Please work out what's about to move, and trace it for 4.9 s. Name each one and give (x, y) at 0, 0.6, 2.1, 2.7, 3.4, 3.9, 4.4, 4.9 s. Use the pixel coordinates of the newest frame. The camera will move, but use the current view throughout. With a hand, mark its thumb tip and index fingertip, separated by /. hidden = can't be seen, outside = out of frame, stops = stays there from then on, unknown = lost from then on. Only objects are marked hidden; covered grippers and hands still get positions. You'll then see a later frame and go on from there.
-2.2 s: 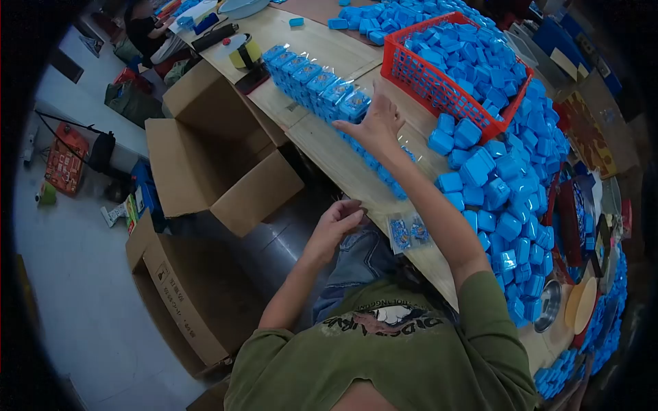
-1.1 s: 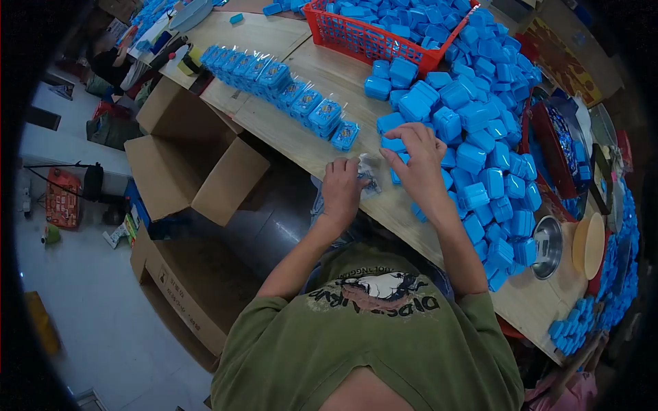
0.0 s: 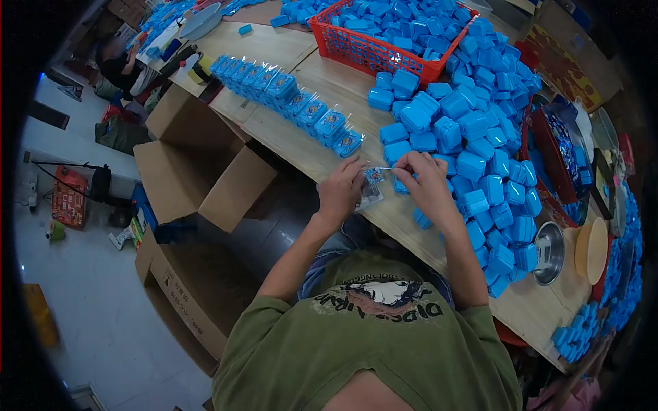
clear printed plastic bag: (372, 178) (372, 179) (364, 180) (349, 206) (323, 202) (321, 182) (298, 164) (352, 148)
small blue plastic box: hidden hidden hidden hidden hidden hidden (431, 118) (402, 134)
left hand: (364, 175)/(361, 163) (363, 165)/(364, 164) (346, 171)/(351, 174) (337, 218)/(333, 216) (303, 207)/(303, 212) (313, 185)/(317, 181) (282, 170)/(292, 156) (336, 154)/(346, 139)
right hand: (396, 173)/(401, 172) (391, 168)/(389, 159) (377, 176)/(376, 171) (353, 198)/(355, 197) (324, 190)/(328, 184) (334, 183)/(333, 171) (409, 126)/(424, 114) (402, 154)/(408, 120)

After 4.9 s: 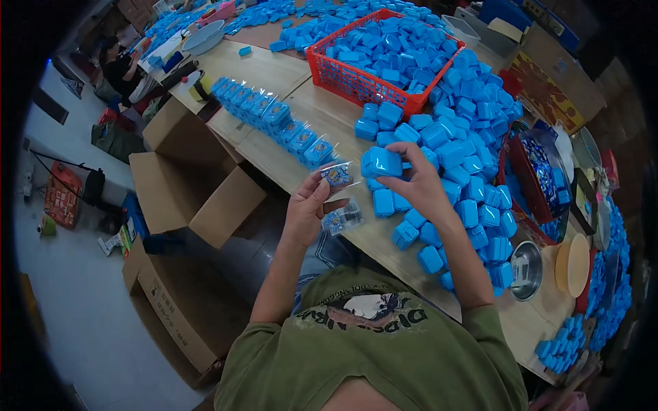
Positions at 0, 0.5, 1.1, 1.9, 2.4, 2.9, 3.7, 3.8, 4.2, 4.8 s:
clear printed plastic bag: (337, 176) (366, 169) (363, 169) (355, 169) (357, 168) (355, 160) stops
small blue plastic box: (381, 163) (400, 163) (391, 169) (387, 172) (386, 172) (382, 168) (381, 171) stops
left hand: (322, 180)/(332, 167) (354, 171)/(359, 158) (352, 168)/(359, 157) (359, 169)/(350, 155) (362, 172)/(353, 155) (362, 163)/(351, 153) (372, 163)/(368, 159) stops
right hand: (381, 182)/(387, 151) (402, 181)/(404, 149) (393, 185)/(395, 156) (385, 189)/(393, 156) (384, 187)/(391, 155) (378, 185)/(388, 152) (377, 190)/(394, 166) (376, 190)/(393, 167) (374, 190)/(391, 168) (379, 190)/(386, 189)

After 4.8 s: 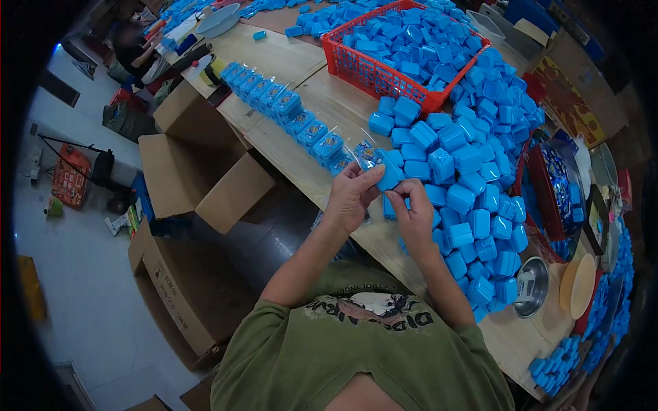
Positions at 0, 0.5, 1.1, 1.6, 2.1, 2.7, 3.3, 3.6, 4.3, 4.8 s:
clear printed plastic bag: (368, 157) (374, 164) (380, 168) (356, 174) (313, 122) (299, 110) stops
small blue plastic box: (388, 175) (385, 175) (381, 170) (356, 175) (314, 123) (299, 112) stops
clear printed plastic bag: hidden hidden hidden hidden hidden hidden (346, 211) (346, 208) (358, 190) (371, 169)
left hand: (379, 166)/(374, 161) (378, 166)/(380, 162) (385, 177)/(386, 173) (360, 180)/(360, 170) (286, 165)/(303, 166) (332, 204)/(324, 184) (340, 203)/(334, 200) (341, 204)/(340, 195) (353, 197)/(347, 185) (347, 197)/(339, 181)
right hand: (389, 194)/(396, 193) (384, 198)/(393, 198) (382, 198)/(392, 198) (364, 202)/(377, 144) (306, 142)/(333, 94) (301, 138)/(327, 89) (358, 196)/(356, 180) (354, 198)/(355, 193) (371, 179)/(372, 178) (389, 167)/(389, 169)

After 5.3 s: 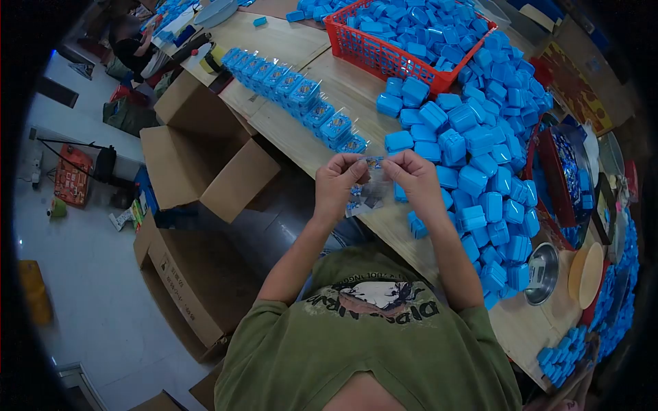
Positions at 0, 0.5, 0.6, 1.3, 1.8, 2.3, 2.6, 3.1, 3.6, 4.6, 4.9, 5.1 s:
clear printed plastic bag: (374, 166) (369, 163) (370, 163) (370, 169) (370, 168) (354, 154) (352, 153) (350, 154) (356, 160) (376, 165) (364, 158) (358, 150)
small blue plastic box: hidden hidden hidden hidden hidden hidden (459, 147) (437, 162) (405, 161) (399, 171) (391, 170) (388, 162)
left hand: (364, 162)/(363, 164) (350, 156)/(353, 162) (351, 156)/(353, 162) (352, 155)/(359, 163) (351, 167)/(353, 170) (344, 160)/(352, 157) (343, 162)/(350, 156) (337, 162)/(346, 155) (346, 169)/(354, 158) (366, 175)/(368, 155) (378, 168)/(361, 148) (375, 159)/(366, 143)
right hand: (386, 163)/(384, 168) (392, 161)/(382, 162) (391, 162)/(382, 164) (381, 175)/(379, 167) (382, 169)/(386, 162) (445, 155)/(465, 134) (441, 155)/(450, 133) (424, 176)/(419, 150) (408, 182)/(406, 143) (400, 191)/(396, 153) (393, 189)/(393, 150) (392, 182)/(412, 149)

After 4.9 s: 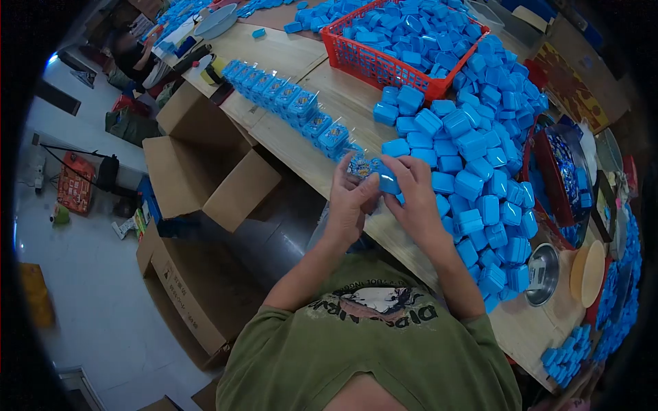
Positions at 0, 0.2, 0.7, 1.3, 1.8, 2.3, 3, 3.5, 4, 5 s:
clear printed plastic bag: (360, 166) (354, 159) (366, 166) (373, 167) (369, 168) (353, 190) (313, 115) stops
small blue plastic box: (387, 177) (383, 169) (378, 168) (378, 167) (373, 169) (353, 192) (313, 116) stops
left hand: (374, 175)/(358, 157) (370, 167)/(362, 151) (383, 175)/(377, 163) (389, 178)/(384, 171) (380, 177)/(379, 173) (356, 203)/(363, 191) (304, 193)/(314, 187) (345, 193)/(334, 172) (352, 197)/(343, 179) (358, 199)/(347, 180)
right hand: (389, 195)/(387, 157) (387, 188)/(405, 156) (403, 175)/(402, 177) (404, 174)/(401, 178) (389, 188)/(401, 176) (352, 223)/(341, 155) (302, 132)/(327, 83) (320, 139)/(348, 91) (374, 168)/(392, 125) (381, 191)/(378, 174)

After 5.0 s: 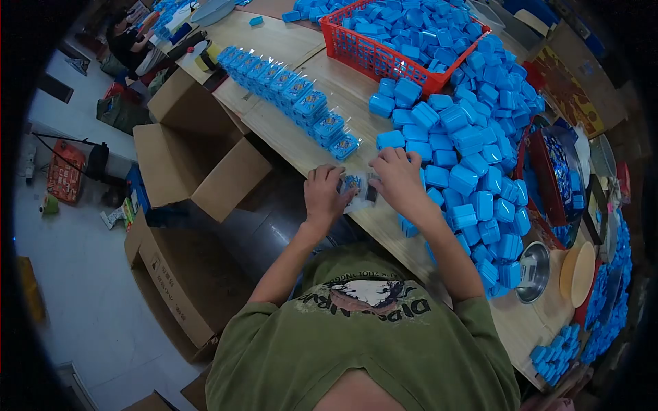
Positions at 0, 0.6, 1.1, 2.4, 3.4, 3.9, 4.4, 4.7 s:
clear printed plastic bag: (353, 185) (359, 189) (361, 191) (343, 176) (363, 178) (359, 176) (360, 174) (368, 171)
left hand: (351, 190)/(341, 170) (359, 195)/(357, 175) (359, 191)/(358, 179) (331, 160)/(332, 158) (341, 161)/(347, 168) (337, 162)/(343, 168) (336, 162)/(340, 167) (350, 163)/(353, 166)
right hand: (376, 182)/(373, 164) (374, 178)/(372, 158) (501, 390)/(484, 385) (441, 395)/(422, 383) (407, 160)/(397, 166) (383, 173)/(382, 175) (380, 172)/(378, 174) (383, 167)/(378, 167)

